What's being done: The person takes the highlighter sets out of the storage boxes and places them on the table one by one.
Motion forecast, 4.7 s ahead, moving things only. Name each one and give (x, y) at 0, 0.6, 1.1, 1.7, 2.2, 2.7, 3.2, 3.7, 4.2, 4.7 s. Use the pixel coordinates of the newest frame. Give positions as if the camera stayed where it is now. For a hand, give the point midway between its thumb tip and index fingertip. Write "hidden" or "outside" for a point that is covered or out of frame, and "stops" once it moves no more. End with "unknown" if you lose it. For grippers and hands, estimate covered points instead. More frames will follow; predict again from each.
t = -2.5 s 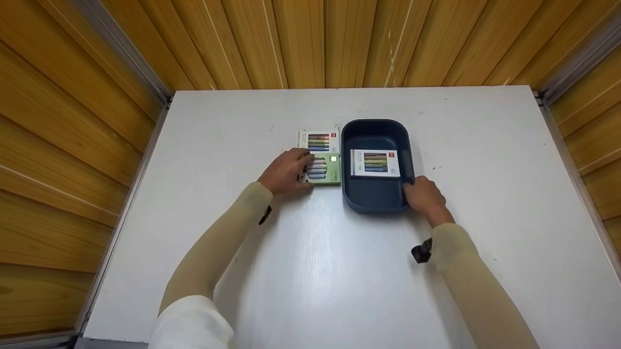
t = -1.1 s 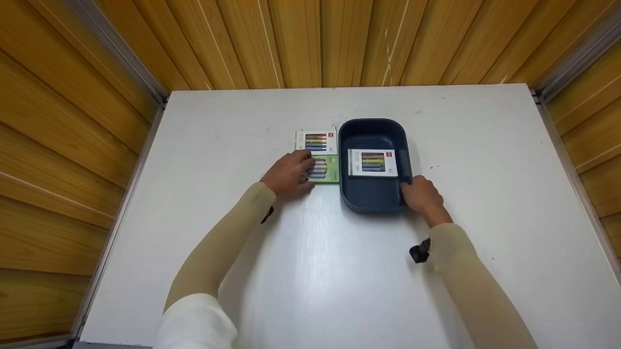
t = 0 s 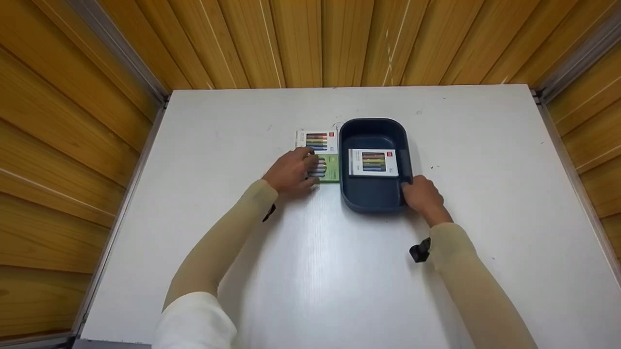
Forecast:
left hand: (323, 172) (330, 166) (337, 163) (344, 162) (350, 163) (355, 164) (361, 165) (365, 166) (369, 165) (372, 166)

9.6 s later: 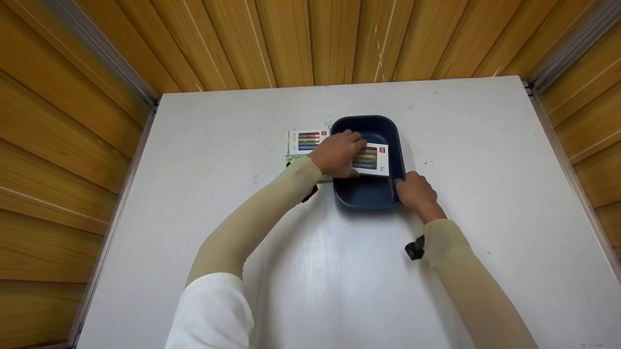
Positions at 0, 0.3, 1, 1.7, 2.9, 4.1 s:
white highlighter set box: (365, 158) (364, 158) (359, 157) (349, 155) (334, 158) (319, 167)
left hand: (368, 165) (367, 164) (362, 164) (353, 161) (340, 163) (324, 171)

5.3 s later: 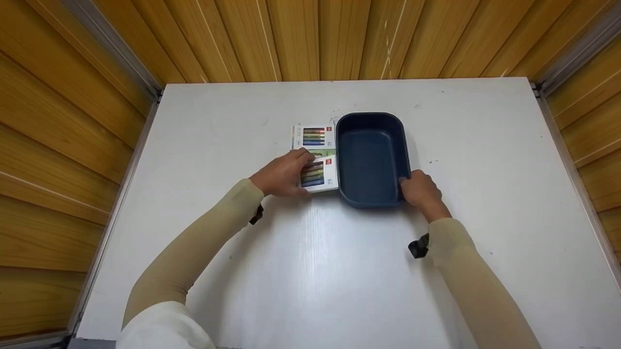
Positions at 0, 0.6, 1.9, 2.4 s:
white highlighter set box: (312, 174) (311, 183) (314, 192) (314, 192)
left hand: (318, 181) (317, 189) (317, 197) (318, 198)

